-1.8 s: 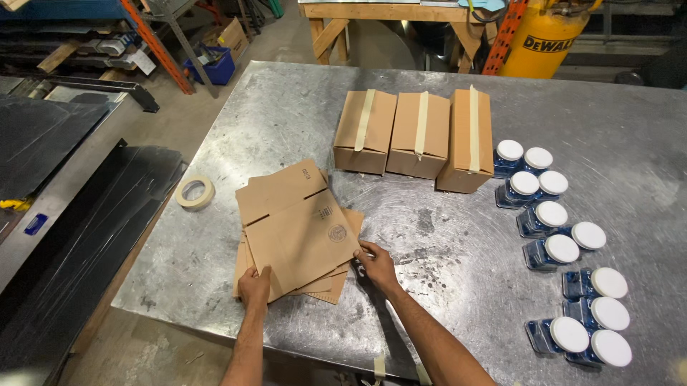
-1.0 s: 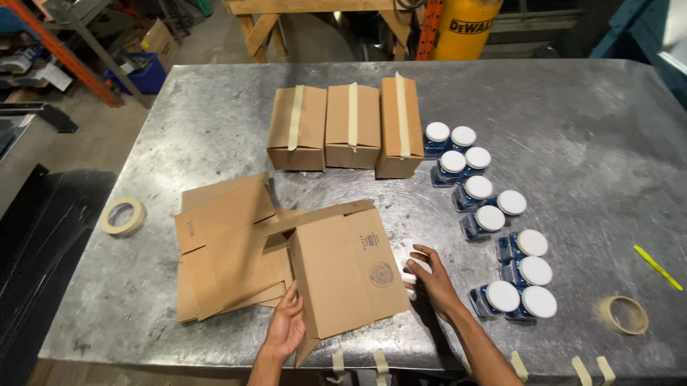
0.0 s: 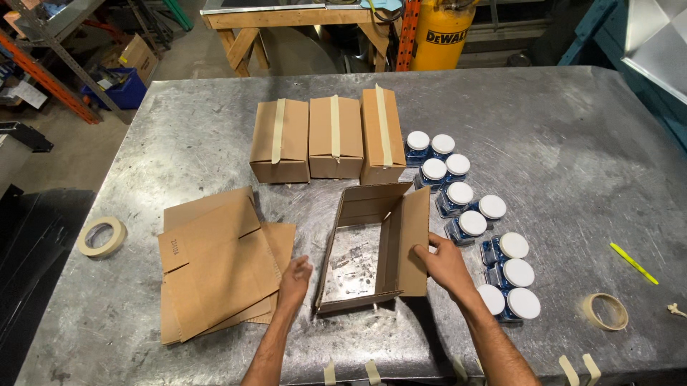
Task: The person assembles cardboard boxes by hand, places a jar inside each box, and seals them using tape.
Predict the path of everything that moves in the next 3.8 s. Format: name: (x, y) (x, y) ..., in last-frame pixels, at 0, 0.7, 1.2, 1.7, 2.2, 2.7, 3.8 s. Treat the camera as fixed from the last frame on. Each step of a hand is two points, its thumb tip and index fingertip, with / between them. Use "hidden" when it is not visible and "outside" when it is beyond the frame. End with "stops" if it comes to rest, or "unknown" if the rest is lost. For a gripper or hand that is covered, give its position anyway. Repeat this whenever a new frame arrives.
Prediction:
left hand: (312, 266)/(307, 257) (305, 250)/(296, 233) (318, 249)/(317, 199) (334, 221)/(343, 206) (343, 218)/(342, 211) (343, 221)/(316, 185) (352, 247)/(341, 221)
right hand: (411, 253)/(409, 245) (423, 242)/(421, 233) (415, 290)/(410, 257) (393, 278)/(414, 237) (399, 261)/(424, 243) (392, 268)/(424, 240) (386, 276)/(378, 264)

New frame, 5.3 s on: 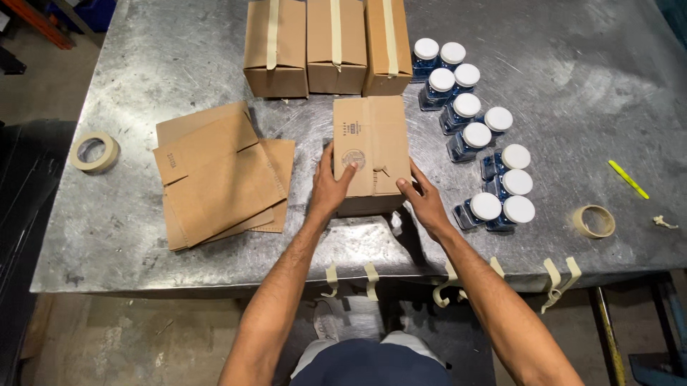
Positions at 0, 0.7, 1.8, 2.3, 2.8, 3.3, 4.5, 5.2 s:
strip of masking tape: (444, 285) (444, 285) (444, 285) (444, 285) (444, 285) (444, 285) (439, 288) (456, 308)
left hand: (354, 165)/(333, 143) (355, 170)/(353, 157) (371, 192)/(368, 155) (371, 192)/(382, 172) stops
right hand: (400, 178)/(409, 158) (395, 180)/(408, 153) (375, 200)/(373, 177) (401, 204)/(386, 187) (392, 224)/(382, 194) (434, 309)/(431, 308) (435, 314)/(440, 307) (491, 344)/(487, 324)

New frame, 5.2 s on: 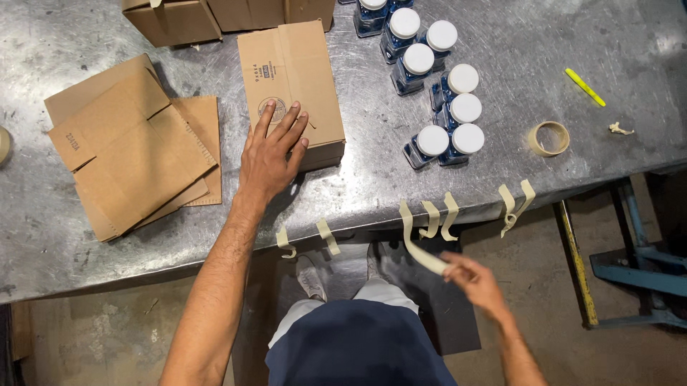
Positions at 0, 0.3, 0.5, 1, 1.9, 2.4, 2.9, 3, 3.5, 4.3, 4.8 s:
strip of masking tape: (414, 246) (433, 216) (419, 222) (345, 202) (312, 89) (296, 73) (271, 66) (274, 71) (272, 53) (294, 61) (312, 94)
right hand: (450, 274)/(446, 256) (483, 220)/(473, 213) (472, 213)/(462, 212) (411, 162)/(402, 157) (298, 49)/(292, 38) (278, 31)/(279, 24) (282, 45)/(278, 38) (285, 42)/(282, 35) (276, 35)/(275, 26) (276, 38)/(275, 34) (354, 103)/(345, 108)

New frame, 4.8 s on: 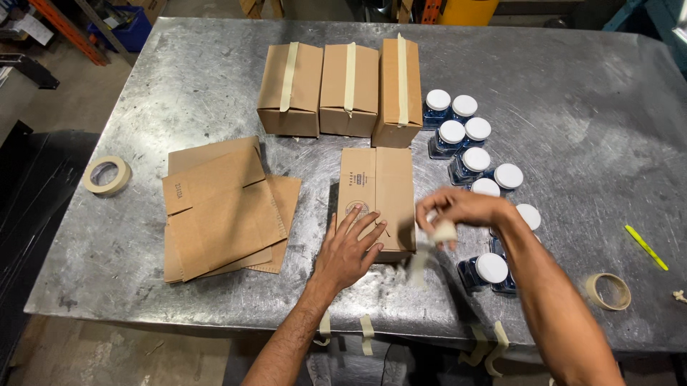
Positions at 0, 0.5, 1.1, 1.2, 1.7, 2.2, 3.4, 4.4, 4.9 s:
strip of masking tape: (432, 244) (416, 229) (381, 199) (381, 198) (380, 195) (384, 200) (377, 201) stops
left hand: (383, 245)/(386, 225) (382, 245)/(386, 224) (382, 246)/(386, 225) (382, 246)/(386, 225) (382, 245)/(385, 222) (393, 247)/(394, 233) (378, 259)/(377, 253) (379, 254)/(382, 223) (371, 253)/(378, 225)
right hand: (434, 229)/(424, 231) (387, 192)/(386, 185) (374, 153)/(376, 148) (376, 153)/(379, 146) (379, 161)/(376, 154) (378, 162)/(376, 151) (378, 163)/(376, 151) (380, 186)/(372, 167) (375, 173)/(372, 150)

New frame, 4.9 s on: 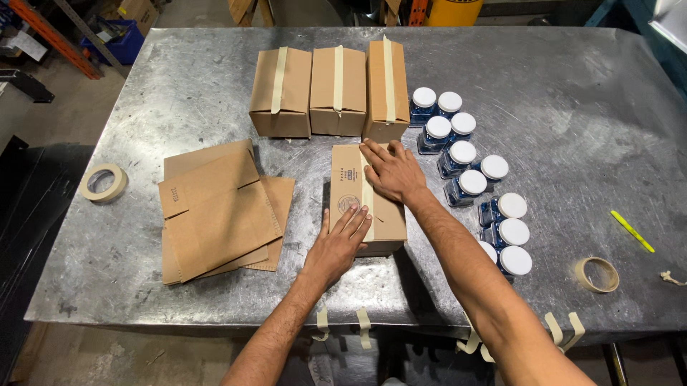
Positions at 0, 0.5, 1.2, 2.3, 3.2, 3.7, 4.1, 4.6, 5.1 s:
cardboard box with printed logo: (367, 198) (368, 198) (368, 198) (369, 200) (368, 201) (366, 199) (368, 191) (368, 201) (370, 229)
left hand: (366, 246)/(372, 218) (367, 245)/(372, 221) (364, 249)/(374, 232) (366, 245)/(371, 239) (368, 245)/(366, 238) (326, 196)/(325, 195) (333, 192)/(334, 189) (321, 218)/(313, 172) (336, 219)/(331, 208)
right hand: (367, 169)/(363, 147) (361, 193)/(364, 158) (364, 175)/(363, 156) (367, 220)/(380, 166) (369, 232)/(381, 177) (410, 179)/(398, 186) (414, 186)/(401, 193) (430, 178)/(411, 173) (417, 224)/(412, 209)

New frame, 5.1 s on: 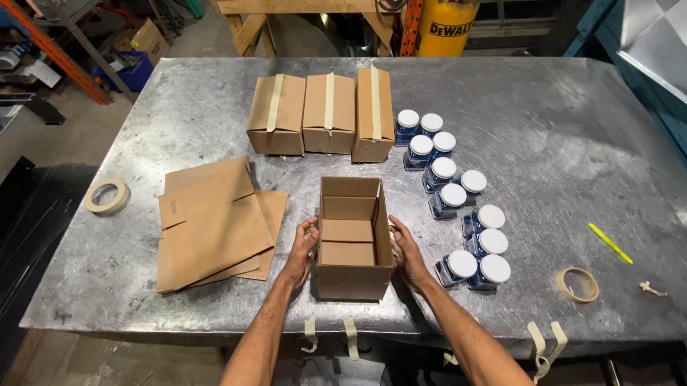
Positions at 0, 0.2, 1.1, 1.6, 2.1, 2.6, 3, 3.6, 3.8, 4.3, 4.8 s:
left hand: (318, 227)/(315, 218) (320, 231)/(313, 219) (299, 256)/(301, 246) (332, 312)/(306, 261) (330, 303)/(305, 256) (333, 299)/(307, 258) (330, 302)/(304, 260) (323, 287)/(308, 252) (314, 241)/(309, 223) (396, 159)/(394, 144) (422, 162)/(421, 138)
right hand: (396, 233)/(393, 220) (377, 238)/(382, 216) (394, 250)/(392, 228) (378, 224)/(377, 192) (377, 222)/(374, 186) (376, 209)/(374, 193) (375, 209)/(371, 188) (375, 209)/(370, 190) (375, 206)/(369, 190) (375, 208)/(370, 192) (374, 208)/(376, 208)

